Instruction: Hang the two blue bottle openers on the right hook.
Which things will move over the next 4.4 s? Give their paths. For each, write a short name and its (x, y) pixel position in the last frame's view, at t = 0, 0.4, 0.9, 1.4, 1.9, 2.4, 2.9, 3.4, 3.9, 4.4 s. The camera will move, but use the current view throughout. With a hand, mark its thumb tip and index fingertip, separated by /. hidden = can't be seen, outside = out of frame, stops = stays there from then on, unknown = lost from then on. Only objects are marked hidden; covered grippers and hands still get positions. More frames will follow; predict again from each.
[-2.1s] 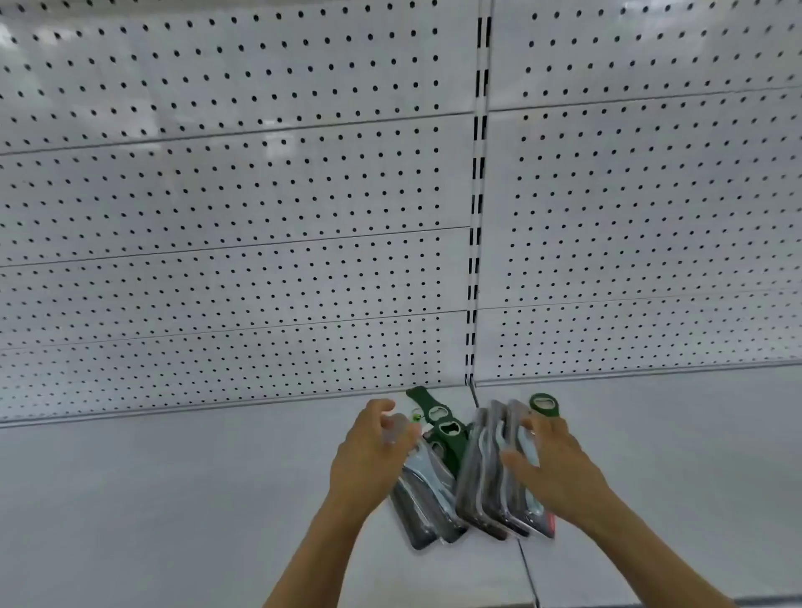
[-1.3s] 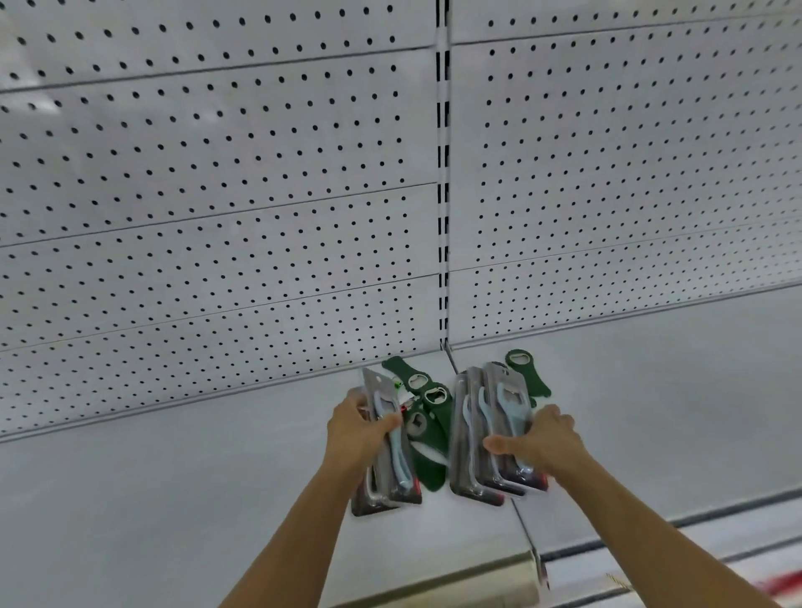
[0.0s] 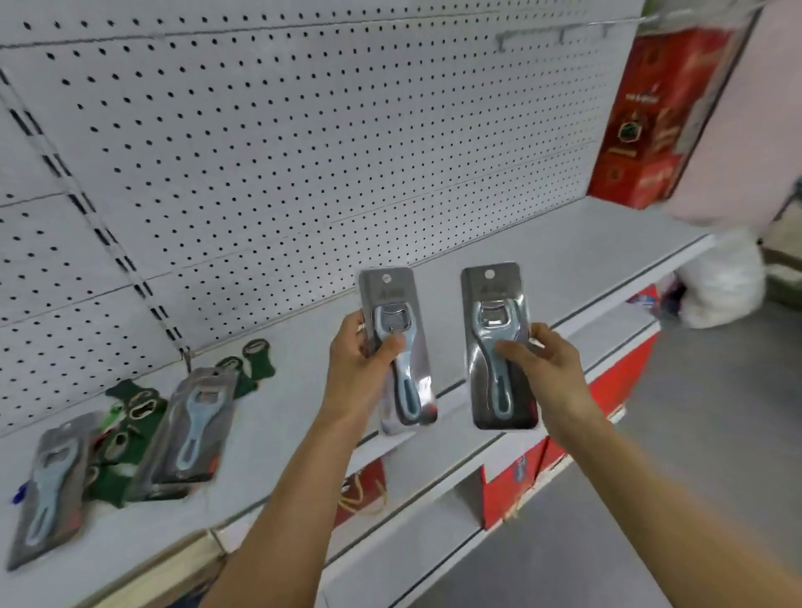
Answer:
blue bottle opener in gray pack: (397, 349) (590, 329) (672, 218) (721, 145) (791, 88) (778, 71) (762, 68) (767, 66) outside (801, 47)
blue bottle opener in gray pack: (499, 346) (685, 335) (744, 208) (777, 133) outside outside (753, 48) (724, 49) outside outside
left hand: (402, 337)/(387, 312) (585, 321)/(569, 298) (659, 215)/(643, 195) (698, 148)/(680, 129) (759, 90)/(740, 72) (749, 72)/(733, 53) (738, 68)/(721, 48) (744, 66)/(727, 46) (795, 53)/(784, 19) (782, 53)/(770, 19)
right hand: (498, 343)/(503, 334) (673, 327)/(673, 327) (729, 202)/(724, 209) (750, 134)/(744, 142) outside/(800, 43) (778, 43)/(771, 39) (715, 47)/(716, 51) (711, 44)/(687, 59) (798, 38)/(786, 33) (781, 30)/(779, 26)

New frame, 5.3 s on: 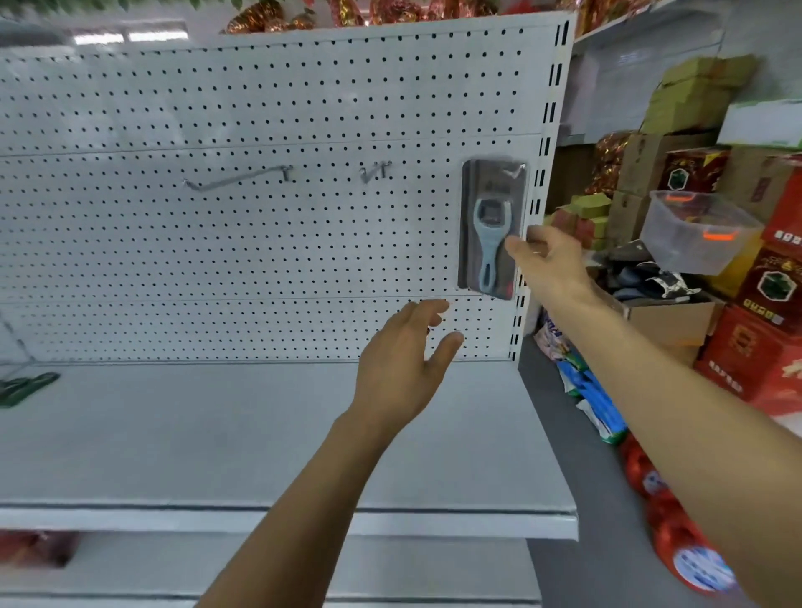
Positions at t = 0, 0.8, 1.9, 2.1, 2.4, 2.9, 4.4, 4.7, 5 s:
blue bottle opener in gray pack: (494, 229) (480, 239) stops
blue bottle opener in gray pack: hidden outside outside outside outside outside outside (105, 479) (237, 418)
blue bottle opener in gray pack: hidden outside outside outside outside outside outside (85, 534) (242, 453)
left hand: (458, 331)/(447, 300) (127, 570)/(145, 521) outside outside outside outside outside (105, 480)/(99, 449) (239, 413)/(236, 387)
right hand: (508, 236)/(520, 234) (199, 549)/(201, 509) outside outside outside outside outside (148, 510)/(156, 515) (294, 434)/(306, 435)

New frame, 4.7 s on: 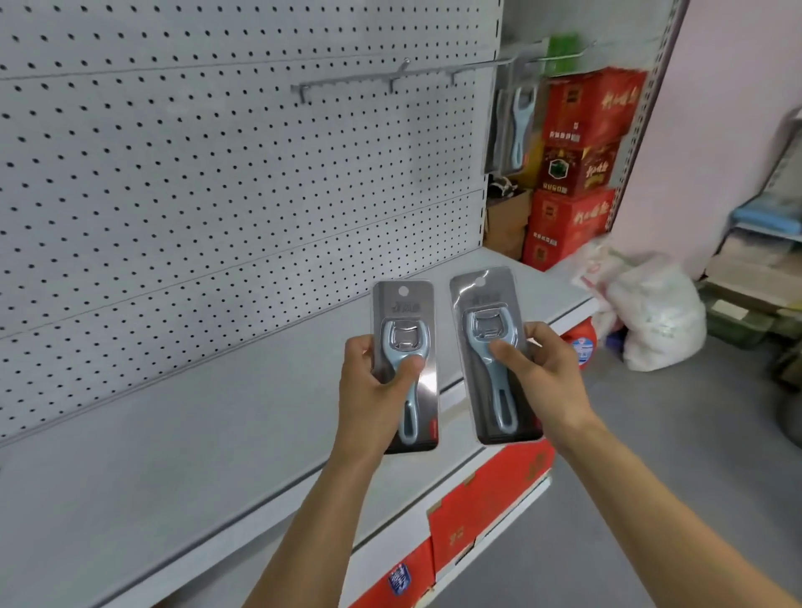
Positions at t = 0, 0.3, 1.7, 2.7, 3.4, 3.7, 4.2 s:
blue bottle opener in gray pack: (406, 366) (464, 278) (597, 143) (577, 144) (631, 102) (617, 98) (569, 112)
blue bottle opener in gray pack: (496, 355) (538, 266) (653, 81) (648, 48) stops
left hand: (422, 357)/(392, 343) (472, 272)/(448, 260) (587, 138)/(571, 131) (570, 140)/(547, 134) (624, 123)/(596, 94) (613, 134)/(577, 103) (582, 148)/(567, 138)
right hand: (492, 341)/(501, 339) (531, 258)/(534, 258) (601, 90)/(598, 90) (571, 101)/(571, 91) (615, 90)/(611, 77) (601, 82)/(596, 72) (561, 92)/(557, 85)

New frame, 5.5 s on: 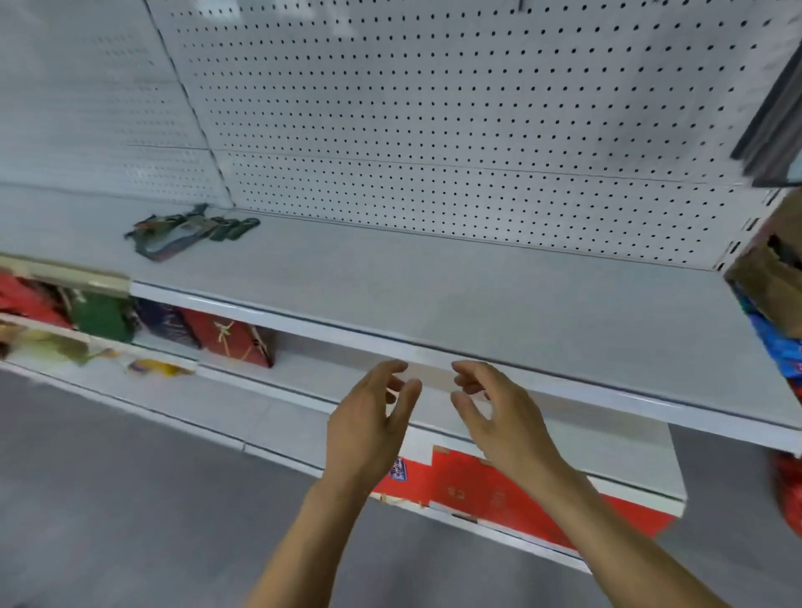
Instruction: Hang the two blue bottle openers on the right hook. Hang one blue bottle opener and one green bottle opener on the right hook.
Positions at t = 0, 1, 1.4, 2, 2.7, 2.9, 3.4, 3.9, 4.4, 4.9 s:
blue bottle opener in gray pack: (177, 238) (177, 238) (177, 238) (171, 240) (159, 229) (157, 224) (204, 291) (315, 333) (545, 305) (672, 275)
green bottle opener: hidden hidden (141, 240) (141, 240) (129, 225) (128, 219) (182, 277) (284, 309) (485, 278) (587, 255)
left hand: (421, 379)/(410, 362) (103, 289)/(110, 287) (111, 244)/(116, 242) (146, 231)/(131, 218) (129, 215)/(134, 208) (129, 209)/(132, 205) (180, 268)/(184, 265) (286, 303)/(292, 294) (497, 268)/(502, 257) (605, 243)/(604, 233)
right hand: (451, 393)/(450, 362) (148, 285)/(152, 276) (151, 246)/(161, 242) (147, 234)/(197, 217) (144, 226)/(165, 220) (146, 217)/(162, 214) (195, 286)/(204, 285) (311, 320)/(319, 321) (547, 293)/(558, 297) (694, 247)/(692, 253)

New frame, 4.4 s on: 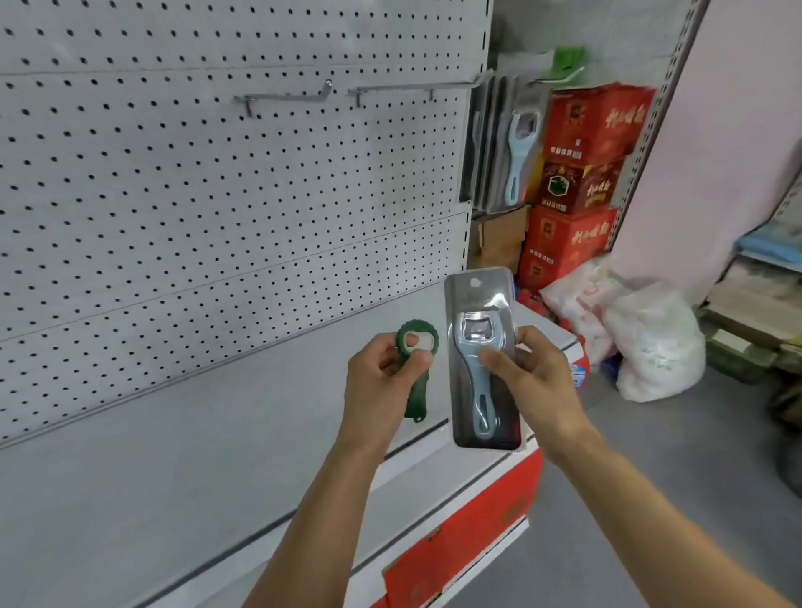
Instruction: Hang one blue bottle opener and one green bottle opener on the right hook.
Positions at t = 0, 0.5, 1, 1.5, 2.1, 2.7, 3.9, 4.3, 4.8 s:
blue bottle opener in gray pack: (484, 359) (520, 292) (603, 205) (587, 148) (539, 156) (523, 150) stops
green bottle opener: (417, 367) (469, 301) (564, 245) (573, 215) (546, 209) (528, 189) (445, 115) (435, 120) (435, 120)
left hand: (429, 352)/(423, 340) (475, 287)/(469, 280) (566, 232)/(559, 226) (575, 199)/(568, 195) (545, 193)/(539, 188) (529, 177)/(521, 176) (464, 185)/(443, 176) (435, 219)/(416, 209) (448, 346)/(419, 329)
right hand: (484, 348)/(491, 347) (528, 265)/(528, 270) (624, 177)/(625, 176) (614, 116)/(614, 118) (563, 121)/(561, 124) (552, 174)/(541, 184) (454, 131)/(451, 130) (445, 176)/(440, 169) (467, 344)/(451, 323)

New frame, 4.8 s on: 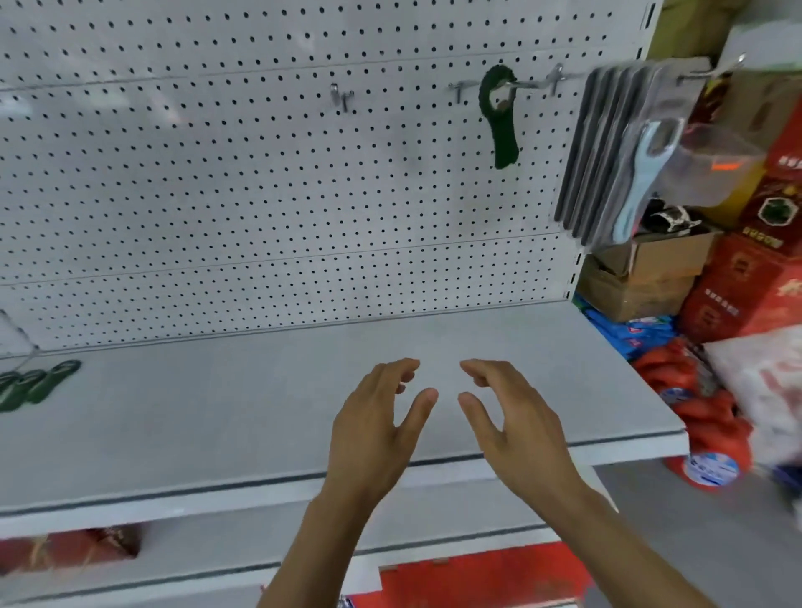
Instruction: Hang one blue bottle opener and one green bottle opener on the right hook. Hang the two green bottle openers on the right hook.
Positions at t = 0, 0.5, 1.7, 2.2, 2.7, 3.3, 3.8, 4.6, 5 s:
green bottle opener: hidden hidden outside outside outside outside outside (302, 401) (363, 280)
green bottle opener: hidden hidden outside outside outside outside (41, 468) (406, 375) (485, 245)
left hand: (434, 390)/(420, 359) (252, 602)/(251, 551) outside outside outside outside outside (299, 371)/(322, 380) (361, 256)/(377, 261)
right hand: (464, 394)/(459, 364) (297, 602)/(304, 552) outside outside outside outside (25, 471)/(14, 483) (405, 385)/(397, 385) (489, 251)/(477, 256)

